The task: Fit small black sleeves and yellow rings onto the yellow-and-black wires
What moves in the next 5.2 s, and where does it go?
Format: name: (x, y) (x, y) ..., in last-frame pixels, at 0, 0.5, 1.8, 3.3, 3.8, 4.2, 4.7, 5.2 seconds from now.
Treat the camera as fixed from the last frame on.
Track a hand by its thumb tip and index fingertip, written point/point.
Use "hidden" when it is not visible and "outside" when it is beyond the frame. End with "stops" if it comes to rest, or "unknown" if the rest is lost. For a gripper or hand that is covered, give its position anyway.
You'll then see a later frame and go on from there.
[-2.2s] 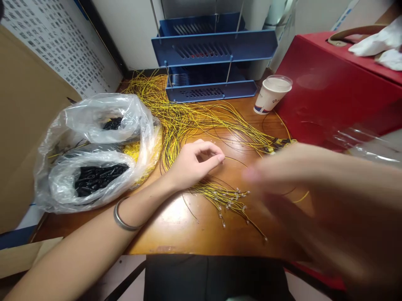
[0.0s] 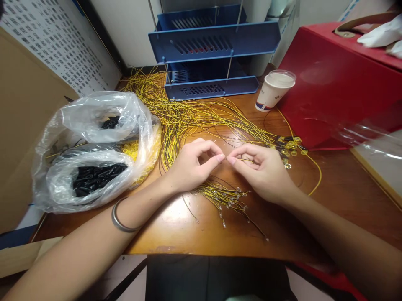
yellow-and-black wire: (316, 187) (315, 187) (315, 187) (314, 186) (312, 186) (311, 187) (311, 187) (304, 186)
left hand: (224, 158)/(222, 161) (219, 153)/(217, 157) (224, 156)/(218, 167) (224, 158)/(224, 158) (222, 157)/(221, 159) (225, 158)/(222, 163) (226, 160)/(224, 164) (236, 157)/(246, 166)
right hand: (227, 159)/(228, 162) (230, 157)/(230, 161) (230, 159)/(228, 161) (230, 157)/(229, 163) (228, 158)/(228, 163) (226, 160)/(227, 162) (227, 158)/(228, 162) (218, 224)/(219, 220)

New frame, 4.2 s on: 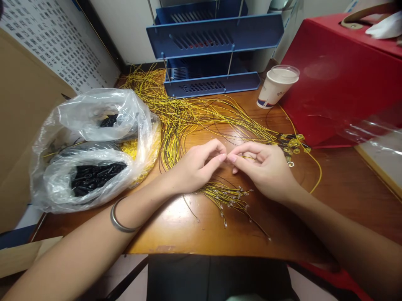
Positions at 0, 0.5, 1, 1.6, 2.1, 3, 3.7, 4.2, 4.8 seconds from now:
yellow-and-black wire: (317, 186) (316, 186) (310, 185) (308, 185) (302, 185) (301, 184) (314, 184) (307, 184) (307, 183)
left hand: (226, 157)/(223, 161) (227, 158)/(225, 163) (237, 155)/(248, 165) (259, 181)/(244, 188) (263, 187)/(253, 197) (265, 191)/(250, 198) (240, 168)/(241, 172) (243, 175)/(242, 182) (236, 156)/(241, 167)
right hand: (227, 158)/(228, 161) (228, 157)/(229, 161) (219, 224)/(221, 220) outside/(233, 270) outside/(237, 297) outside (228, 218)/(232, 211) (235, 245)/(238, 235) (226, 191)/(231, 194)

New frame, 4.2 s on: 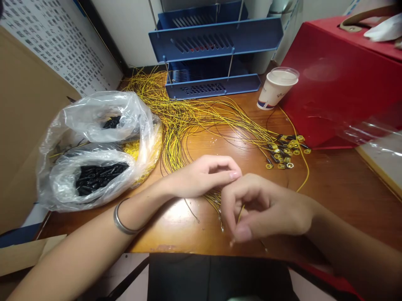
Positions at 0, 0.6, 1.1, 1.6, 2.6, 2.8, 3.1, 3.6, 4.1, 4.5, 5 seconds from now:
yellow-and-black wire: (303, 184) (304, 183) (299, 180) (301, 181) (315, 186) stops
left hand: (243, 175)/(241, 182) (236, 156)/(241, 168) (245, 177)/(244, 188) (243, 172)/(229, 194) (227, 161)/(228, 159) (226, 159)/(225, 161) (225, 156)/(224, 158) (226, 156)/(224, 160) (224, 154)/(222, 158) (223, 154)/(223, 156) (225, 156)/(225, 158)
right hand: (233, 243)/(236, 234) (226, 191)/(230, 194) (235, 240)/(243, 236) (235, 220)/(236, 218) (230, 156)/(233, 162) (230, 156)/(232, 161) (230, 156)/(230, 160) (230, 154)/(229, 157) (230, 156)/(228, 160) (230, 155)/(229, 160) (232, 153)/(231, 157)

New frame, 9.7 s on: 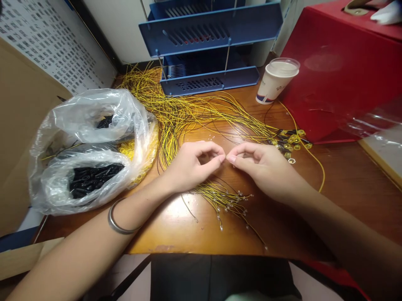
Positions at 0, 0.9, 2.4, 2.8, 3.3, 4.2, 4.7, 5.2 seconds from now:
left hand: (226, 159)/(225, 162) (225, 157)/(223, 160) (222, 155)/(221, 158) (219, 150)/(219, 154) (225, 155)/(225, 155) (221, 156)/(226, 155) (221, 157)/(225, 157) (219, 157)/(223, 158)

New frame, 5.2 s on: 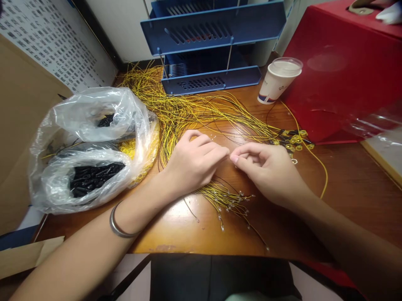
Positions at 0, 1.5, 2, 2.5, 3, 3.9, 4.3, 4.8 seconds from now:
yellow-and-black wire: (325, 188) (324, 185) (323, 186) (323, 186) (321, 184) (319, 181) (318, 180) (323, 182)
left hand: (221, 157)/(225, 158) (219, 156)/(231, 151) (223, 157)/(224, 159) (225, 155)/(218, 164) (226, 153)/(223, 161) (223, 151)/(222, 160) (225, 157)/(231, 148) (220, 158)/(228, 155)

